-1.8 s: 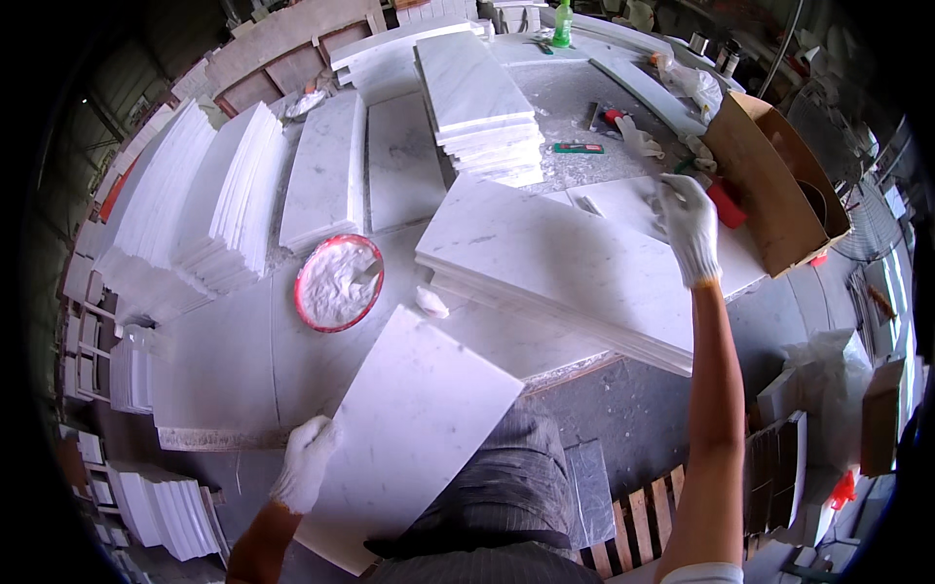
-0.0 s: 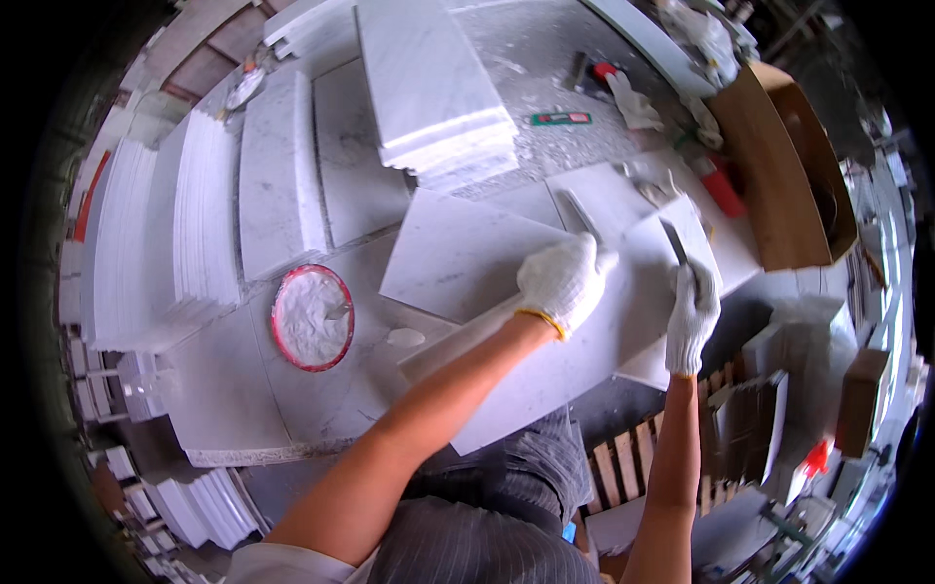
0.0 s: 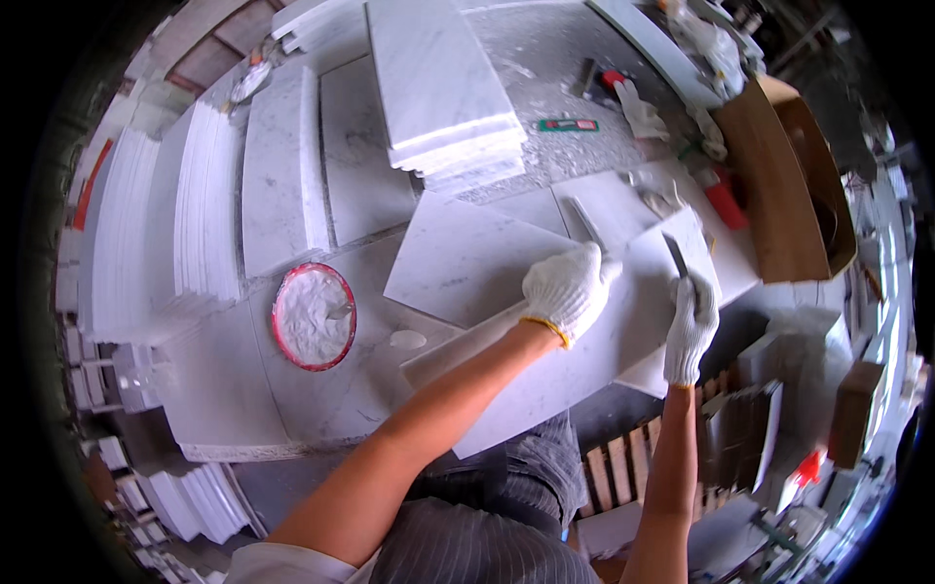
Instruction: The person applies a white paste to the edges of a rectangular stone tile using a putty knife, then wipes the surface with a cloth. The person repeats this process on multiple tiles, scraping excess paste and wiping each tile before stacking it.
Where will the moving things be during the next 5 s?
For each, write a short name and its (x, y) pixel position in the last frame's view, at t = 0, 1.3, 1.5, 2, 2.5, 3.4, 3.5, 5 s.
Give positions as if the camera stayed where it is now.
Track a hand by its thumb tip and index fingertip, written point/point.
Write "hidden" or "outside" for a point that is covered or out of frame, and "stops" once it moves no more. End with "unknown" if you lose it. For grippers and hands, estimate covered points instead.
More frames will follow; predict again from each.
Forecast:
white marble tile: (567, 339) (609, 310) (609, 310) (609, 310) (609, 310) (609, 310) (609, 310) (578, 324)
thin metal scraper blade: (676, 257) (720, 247) (711, 232) (669, 232) (664, 221) (702, 242) (694, 262) (647, 208)
left hand: (619, 264)/(589, 273) (654, 263)/(642, 227) (700, 289)/(700, 239) (678, 345)/(672, 300) (677, 345)/(670, 301) (675, 343)/(669, 303) (675, 343)/(668, 303) (661, 309)/(658, 277)
right hand: (689, 283)/(688, 273) (734, 265)/(721, 263) (727, 250)/(715, 239) (691, 229)/(683, 215) (688, 227)/(680, 210) (713, 260)/(703, 260) (704, 275)/(699, 279) (666, 227)/(650, 217)

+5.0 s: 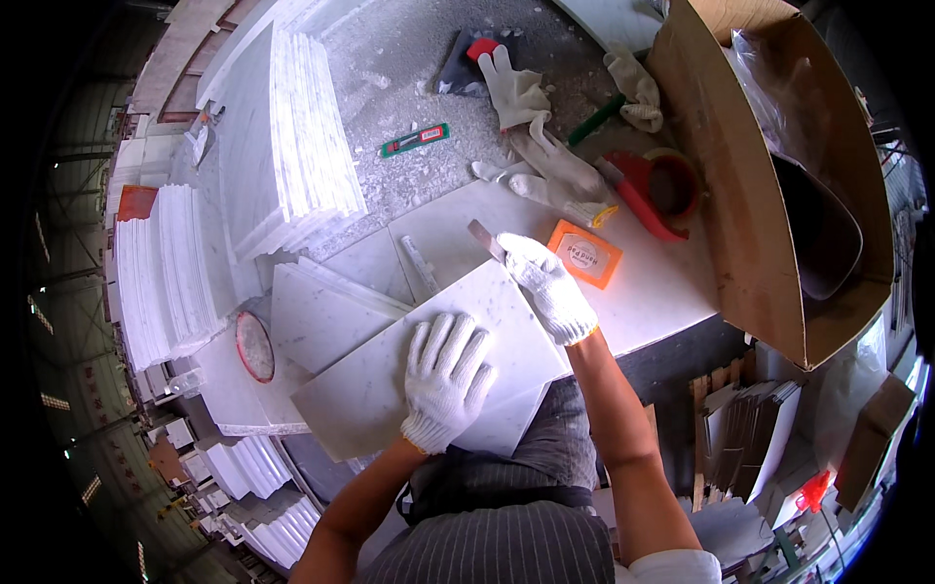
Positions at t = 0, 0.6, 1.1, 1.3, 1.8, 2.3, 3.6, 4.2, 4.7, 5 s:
thin metal scraper blade: (486, 241) (501, 261) (523, 296) (573, 318) (534, 301) (550, 322) hidden hidden hidden hidden
orange sanding block: (584, 254) (584, 254) (584, 254) (584, 254) (584, 254) (584, 254) (579, 249) (537, 274) (567, 336) (564, 325)
left hand: (489, 370)/(483, 335) (488, 369)/(483, 336) (491, 368)/(484, 334) (491, 364)/(483, 329) (546, 432)/(552, 405) (435, 396)/(417, 363) (471, 342)/(460, 337) (477, 338)/(470, 334) stops
right hand: (511, 264)/(500, 247) (525, 280)/(512, 264) (543, 309)/(530, 288) (585, 338)/(563, 306) (552, 313)/(545, 300) (581, 344)/(573, 338) (590, 279)/(601, 246) (546, 315)/(560, 259) (567, 354)/(577, 300) (565, 349)/(574, 294)

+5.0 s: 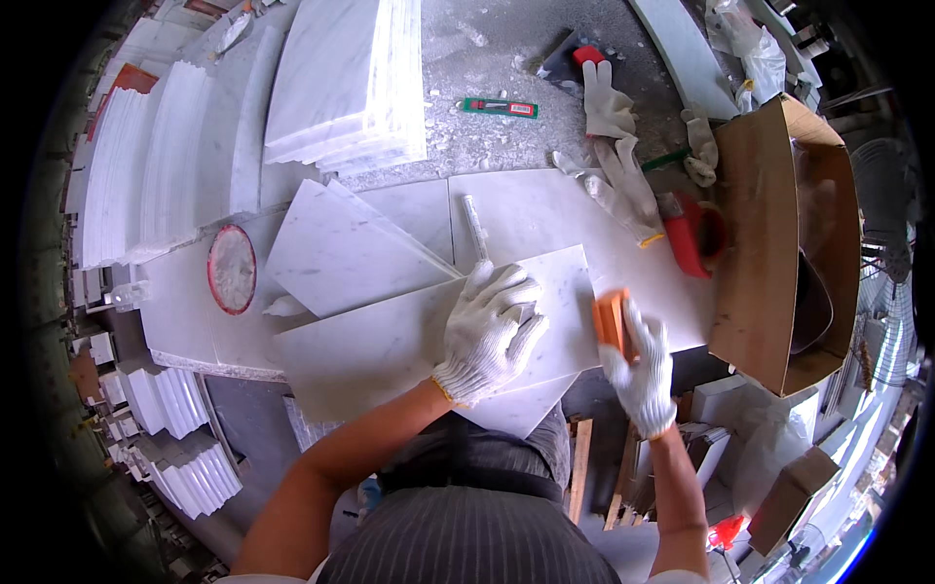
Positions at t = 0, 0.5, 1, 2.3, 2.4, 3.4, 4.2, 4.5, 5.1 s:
white marble tile: (441, 336) (443, 335) (445, 331) (446, 314) (445, 314) (265, 156) (145, 159) (154, 148) (162, 148)
thin metal scraper blade: hidden hidden hidden (607, 269) (606, 269) outside (448, 204) (460, 207) (444, 208)
orange sanding block: (614, 323) (609, 306) (635, 290) (635, 276) stops
left hand: (541, 319)/(534, 307) (543, 318)/(536, 304) (545, 315)/(543, 297) (310, 352)/(332, 346) (312, 349)/(334, 346) (194, 356)/(196, 342) (110, 240)/(113, 227) (118, 220)/(122, 211) (125, 240)/(135, 247)
right hand: (603, 344)/(627, 298) (600, 326)/(624, 277) (629, 317)/(657, 276) (597, 304)/(587, 301) (598, 302)/(588, 299) outside (421, 233)/(443, 199) (448, 233)/(443, 239) (432, 240)/(428, 242)

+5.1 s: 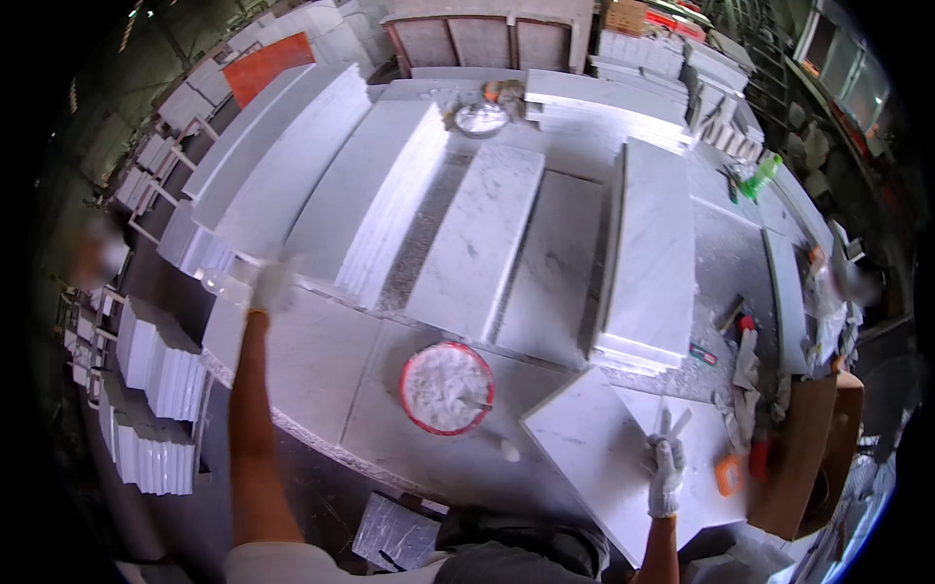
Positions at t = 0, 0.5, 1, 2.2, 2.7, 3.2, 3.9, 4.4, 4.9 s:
thin metal scraper blade: (679, 425) (692, 454) (734, 547) (719, 531) (711, 527) (711, 510) (737, 521) (717, 561) hidden
left hand: (291, 254)/(292, 266) (584, 501)/(597, 473) (648, 489)/(667, 452) (649, 510)/(660, 485) (625, 464)/(627, 446) (637, 475)/(639, 459) (591, 406)/(567, 375) (581, 580)/(592, 570) (558, 539)/(567, 534)
right hand: (665, 443)/(656, 441) (682, 473)/(669, 467) (720, 553)/(715, 549) (705, 539)/(701, 536) (698, 536)/(692, 533) (699, 522)/(693, 518) (725, 527)/(721, 521) (701, 561)/(700, 552) (676, 580)/(673, 577)

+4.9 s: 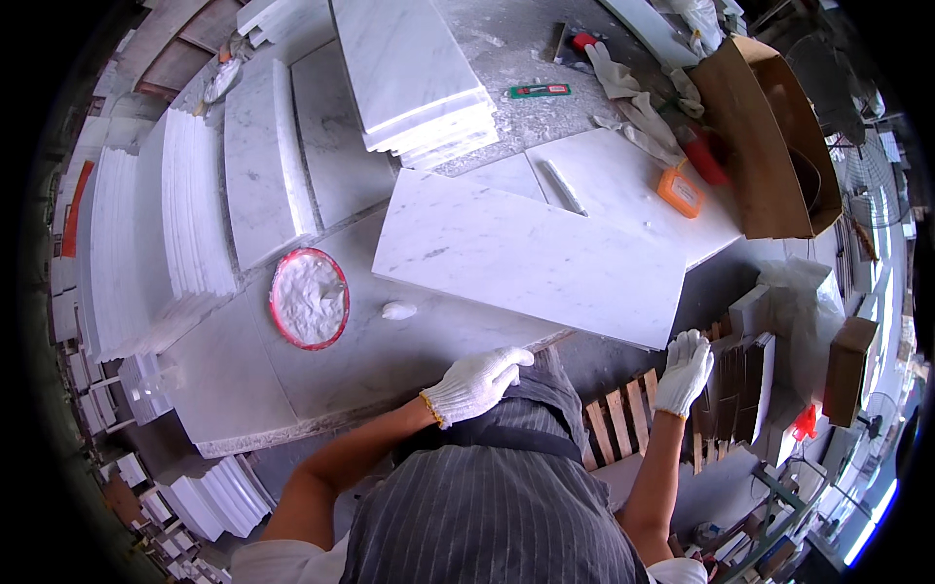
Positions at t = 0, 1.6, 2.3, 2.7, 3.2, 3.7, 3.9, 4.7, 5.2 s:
thin metal scraper blade: hidden (345, 312) (350, 309) (398, 311) (565, 276) (584, 267) (586, 286) (546, 268) (546, 268)
small white glue bottle: (397, 311) (365, 392) (352, 385) (352, 372) (455, 314) (470, 311) (467, 273) (453, 238) (454, 238)
left hand: (519, 371)/(527, 360) (396, 386)/(378, 375) (384, 386)/(369, 375) (382, 376)/(375, 363) (470, 326)/(462, 308) (487, 320)/(468, 301) (485, 282)/(468, 264) (481, 248)/(459, 231) (479, 245)/(461, 236)
right hand: (707, 341)/(702, 338) (366, 311)/(360, 301) (369, 309)/(364, 298) (430, 322)/(424, 306) (587, 300)/(586, 284) (594, 302)/(588, 294) (582, 317)/(571, 318) (562, 296)/(560, 270) (559, 292)/(556, 268)

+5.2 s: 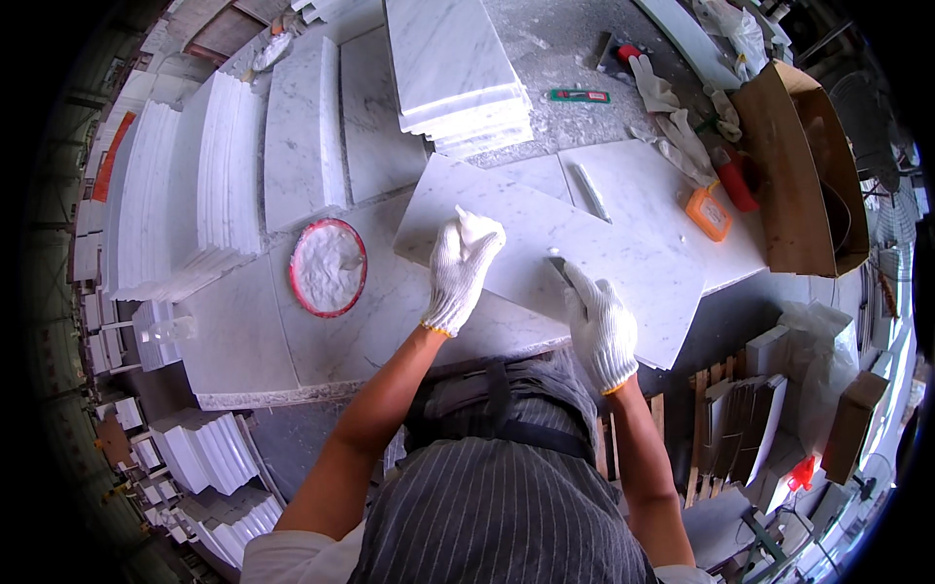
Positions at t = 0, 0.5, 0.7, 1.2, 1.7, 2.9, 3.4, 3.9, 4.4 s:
thin metal scraper blade: (561, 269) (561, 259) (559, 272) (604, 268) stops
small white glue bottle: (472, 225) (469, 222) (469, 219) (510, 253) (525, 257) stops
left hand: (498, 237)/(482, 225) (497, 236)/(481, 221) (494, 236)/(478, 217) (496, 264)/(494, 237) (497, 265)/(511, 242) (502, 264)/(517, 241) (505, 264)/(519, 241) stops
right hand: (571, 294)/(571, 269) (570, 290)/(570, 265) (571, 303)/(569, 278) (608, 297)/(614, 270) stops

